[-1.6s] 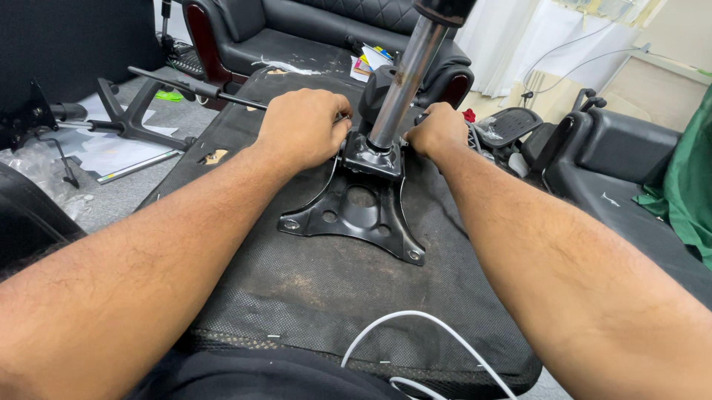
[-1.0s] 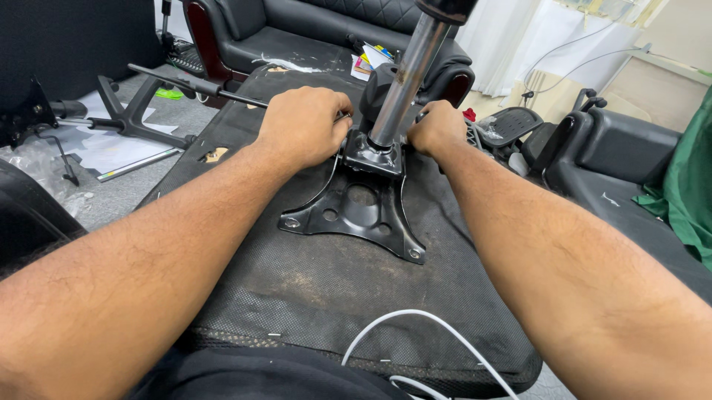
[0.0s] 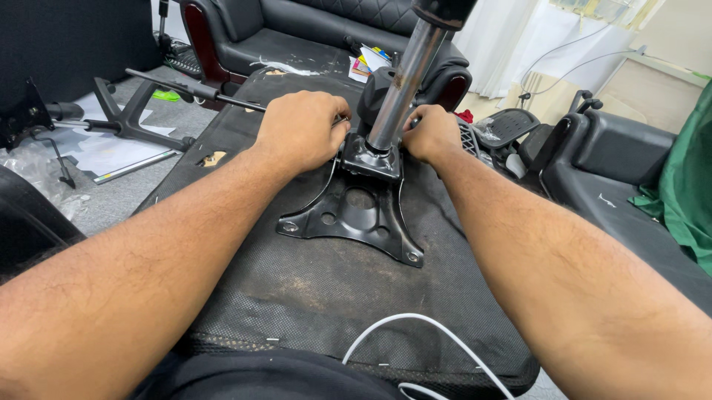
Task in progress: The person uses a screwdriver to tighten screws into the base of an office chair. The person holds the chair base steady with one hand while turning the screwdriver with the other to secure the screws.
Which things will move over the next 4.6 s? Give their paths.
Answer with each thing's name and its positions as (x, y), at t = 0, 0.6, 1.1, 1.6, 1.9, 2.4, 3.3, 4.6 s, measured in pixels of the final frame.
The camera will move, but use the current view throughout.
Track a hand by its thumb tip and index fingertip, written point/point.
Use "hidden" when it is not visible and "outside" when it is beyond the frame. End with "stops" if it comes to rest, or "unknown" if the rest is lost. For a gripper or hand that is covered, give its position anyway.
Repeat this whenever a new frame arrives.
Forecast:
right hand: (404, 135)/(409, 132) (403, 139)/(410, 132) (402, 133)/(420, 128) (402, 138)/(412, 140) (407, 140)/(415, 140) (404, 140)/(417, 141) (406, 134)/(432, 136) (411, 139)/(411, 138)

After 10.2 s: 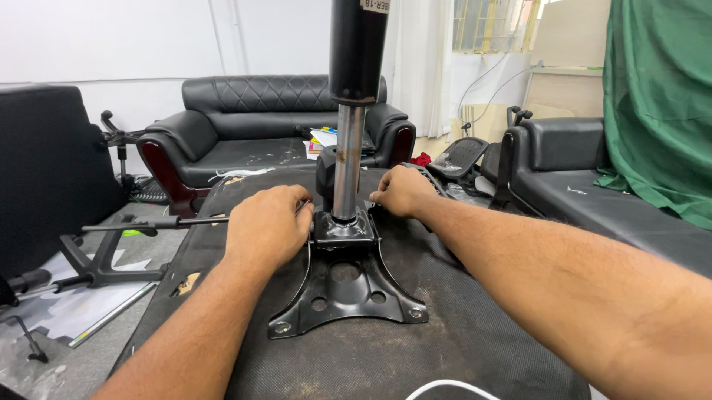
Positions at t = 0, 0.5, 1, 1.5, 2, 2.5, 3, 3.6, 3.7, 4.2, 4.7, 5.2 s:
black-handled screwdriver: hidden hidden hidden hidden hidden (454, 236) (486, 271) (454, 300) (452, 303) (451, 308) (446, 308) (445, 309)
silver screw: (373, 206) (372, 206) (372, 206) (372, 207) (372, 209) (369, 192) (388, 223) (344, 254) (344, 254) (329, 261) (347, 301) hidden
left hand: (308, 207)/(307, 201) (308, 207)/(305, 201) (307, 208)/(305, 202) (307, 209)/(306, 203) (306, 211)/(305, 205) (304, 213)/(303, 207) (302, 202)/(302, 189) (343, 254)/(347, 246) (346, 257)/(348, 241) (339, 269)/(348, 254) (355, 315)/(358, 286) (358, 306)/(356, 290)
right hand: (373, 199)/(383, 199) (373, 199)/(383, 199) (369, 201)/(385, 201) (364, 202)/(382, 199) (369, 204)/(375, 202) (379, 185)/(371, 186) (403, 216)/(400, 220) (355, 249)/(357, 248) (352, 253)/(357, 248) (353, 251)/(353, 242) (362, 250)/(361, 244) (365, 247)/(361, 244)

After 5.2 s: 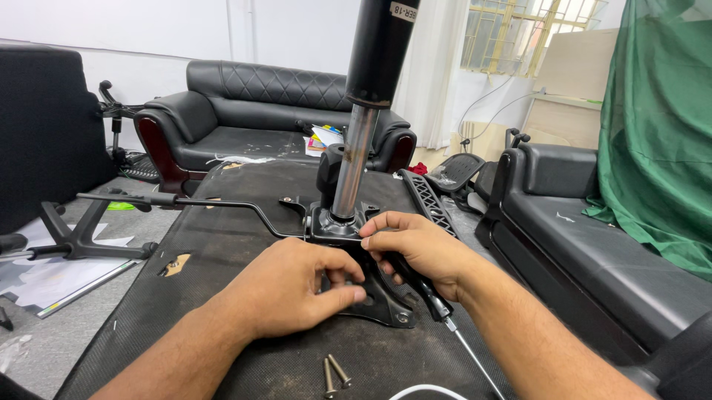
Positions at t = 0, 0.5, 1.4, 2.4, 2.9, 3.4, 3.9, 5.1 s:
black-handled screwdriver: (442, 312) (431, 229) (306, 137) (419, 214) (409, 230) stops
left hand: (359, 300)/(357, 284) (285, 173)/(283, 160) (303, 164)/(298, 167) (270, 191)/(287, 184) (272, 195)/(273, 183) (277, 194)/(279, 187) (276, 199)/(275, 189) (271, 209)/(272, 199)
right hand: (369, 243)/(364, 240) (435, 136)/(424, 121) (319, 138)/(318, 67) (383, 124)/(394, 127) (359, 153)/(358, 167) (357, 157)/(360, 168) stops

